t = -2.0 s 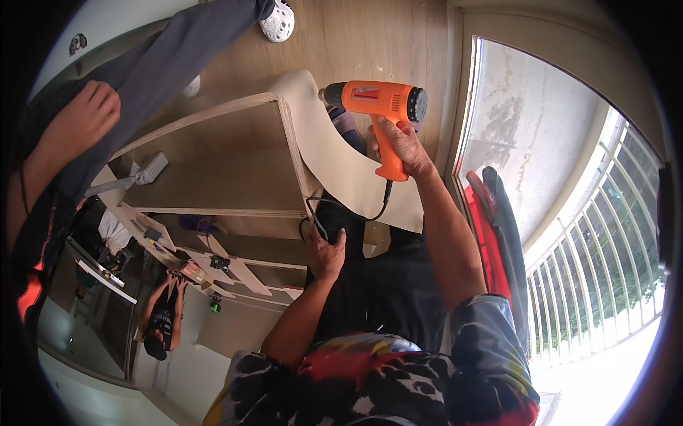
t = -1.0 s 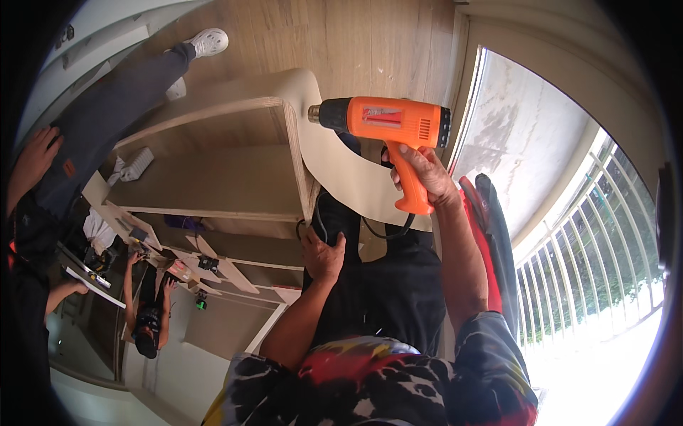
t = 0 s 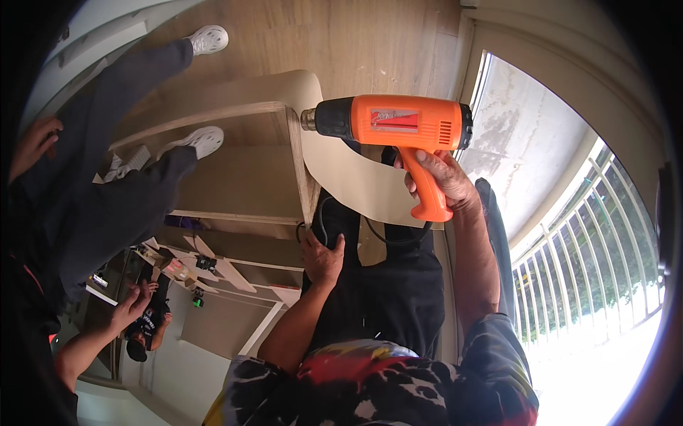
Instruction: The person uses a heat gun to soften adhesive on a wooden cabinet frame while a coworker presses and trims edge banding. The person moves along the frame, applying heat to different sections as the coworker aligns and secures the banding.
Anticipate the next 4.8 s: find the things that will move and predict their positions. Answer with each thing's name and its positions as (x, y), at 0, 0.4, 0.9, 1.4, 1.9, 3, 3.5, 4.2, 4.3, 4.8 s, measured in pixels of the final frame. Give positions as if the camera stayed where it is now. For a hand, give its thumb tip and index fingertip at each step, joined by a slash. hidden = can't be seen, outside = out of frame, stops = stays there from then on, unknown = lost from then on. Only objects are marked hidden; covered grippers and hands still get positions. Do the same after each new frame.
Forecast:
orange heat gun: (403, 126) (391, 88) (397, 111) (389, 110) (390, 113) (382, 59) (372, 40) (355, 35) (356, 22) (360, 20)
black power cord: (336, 199) (336, 206) (347, 204) (330, 204) (342, 211) (373, 208) (381, 203) (392, 195) (393, 179) (412, 182)
right hand: (418, 148)/(401, 148) (397, 102)/(387, 106) (413, 132)/(400, 132) (395, 124)/(387, 128) (408, 129)/(393, 134) (392, 66)/(388, 75) (381, 47)/(381, 57) (378, 38)/(378, 53) (370, 28)/(373, 41) (380, 25)/(382, 42)

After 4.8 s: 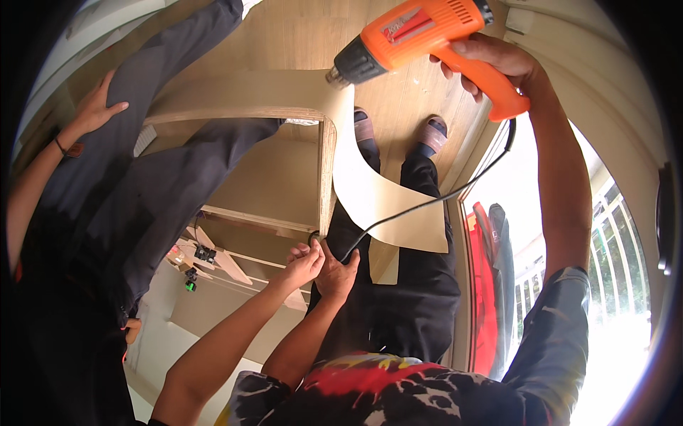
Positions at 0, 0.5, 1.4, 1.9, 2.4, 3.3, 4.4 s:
orange heat gun: (420, 32) (413, 34) (436, 74) (411, 49) (440, 123) (539, 245) (501, 308)
black power cord: (432, 201) (411, 182) (424, 212) (413, 195) (398, 213) (405, 239) (387, 292)
left hand: (356, 252)/(323, 239) (355, 255)/(321, 241) (344, 256)/(334, 257) (325, 266)/(326, 259) (352, 253)/(320, 239) (342, 264)/(342, 259) (308, 322)/(299, 317)
right hand: (445, 44)/(437, 60) (418, 45)/(418, 52) (469, 94)/(447, 87) (444, 71)/(432, 74) (460, 148)/(446, 140) (511, 272)/(507, 258) (480, 318)/(478, 310)

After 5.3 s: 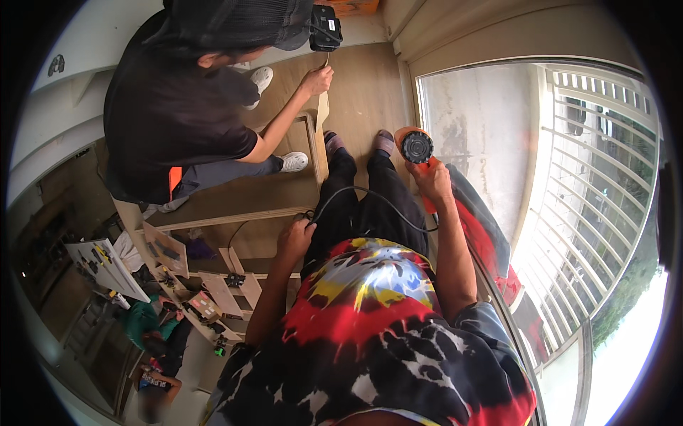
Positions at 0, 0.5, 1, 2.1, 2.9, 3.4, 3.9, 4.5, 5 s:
orange heat gun: (416, 149) (410, 146) (410, 146) (407, 143) (413, 124) (368, 86) (305, 44) (308, 23) (283, 59)
black power cord: (370, 192) (372, 185) (373, 191) (378, 187) (374, 163) (354, 157) (385, 144) (385, 140) (369, 146)
left hand: (315, 226)/(309, 227) (318, 216)/(316, 214) (320, 219)/(316, 220) (321, 209)/(318, 211) (328, 198)/(328, 200) (336, 190)/(323, 184) (376, 148)/(360, 142) (352, 185)/(352, 192) (341, 183)/(342, 194)
right hand: (406, 162)/(417, 160) (405, 160)/(414, 154) (405, 163)/(413, 154) (400, 156)/(408, 156) (403, 137)/(407, 144) (370, 98)/(373, 104) (314, 55)/(317, 62) (311, 35)/(321, 40) (289, 60)/(295, 62)

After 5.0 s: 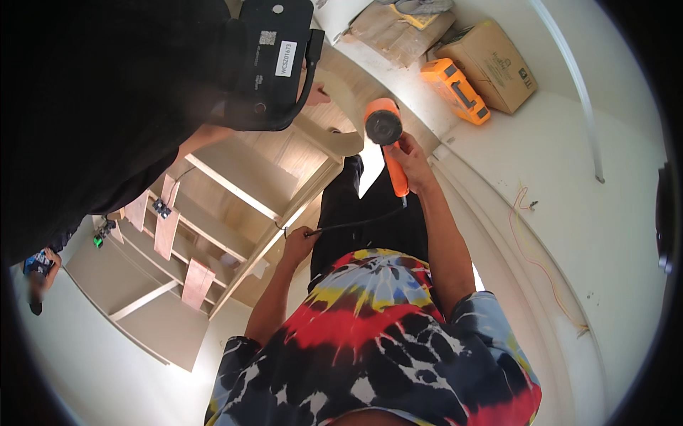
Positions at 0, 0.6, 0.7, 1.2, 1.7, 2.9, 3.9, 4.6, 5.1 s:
orange heat gun: (384, 126) (359, 107) (359, 108) (363, 115) (366, 123) (347, 117) (346, 117) (313, 89) (338, 111)
black power cord: (361, 223) (375, 206) (375, 207) (373, 208) (385, 217) (376, 208) (377, 205) (363, 194) (367, 200)
left hand: (321, 231)/(313, 234) (352, 224)/(338, 229) (352, 225)/(337, 228) (348, 226)/(335, 218) (350, 228)/(338, 220) (358, 222)/(347, 215) (353, 217)/(347, 217) (349, 208)/(342, 209) (343, 217)/(337, 218)
right hand: (389, 142)/(386, 133) (363, 117)/(363, 122) (363, 118)/(362, 123) (362, 131)/(363, 130) (371, 135)/(371, 138) (346, 132)/(352, 129) (346, 132)/(350, 132) (313, 102)/(317, 108) (334, 124)/(339, 125)

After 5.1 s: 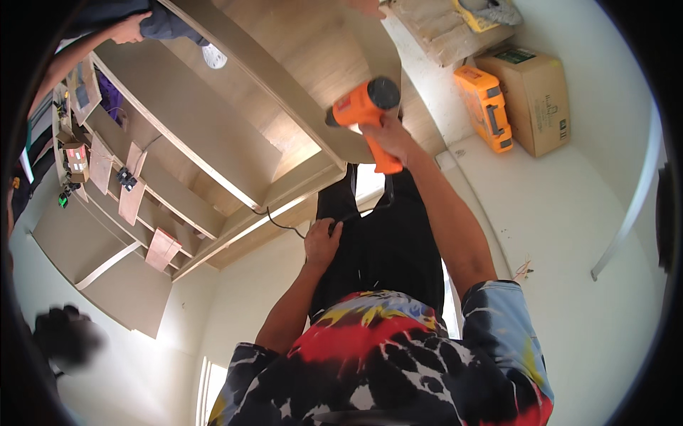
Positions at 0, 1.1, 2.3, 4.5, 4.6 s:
orange heat gun: (365, 105) (329, 68) (333, 177) (165, 64) (156, 79)
black power cord: (368, 210) (342, 207) (327, 223) (248, 183) (243, 189)
left hand: (339, 224)/(331, 223) (300, 225)/(294, 216) (357, 257)/(359, 251) (354, 245)/(356, 241) (346, 248)/(349, 243)
right hand: (357, 123)/(360, 121) (322, 94)/(340, 89) (334, 191)/(343, 182) (163, 81)/(172, 63) (150, 93)/(159, 74)

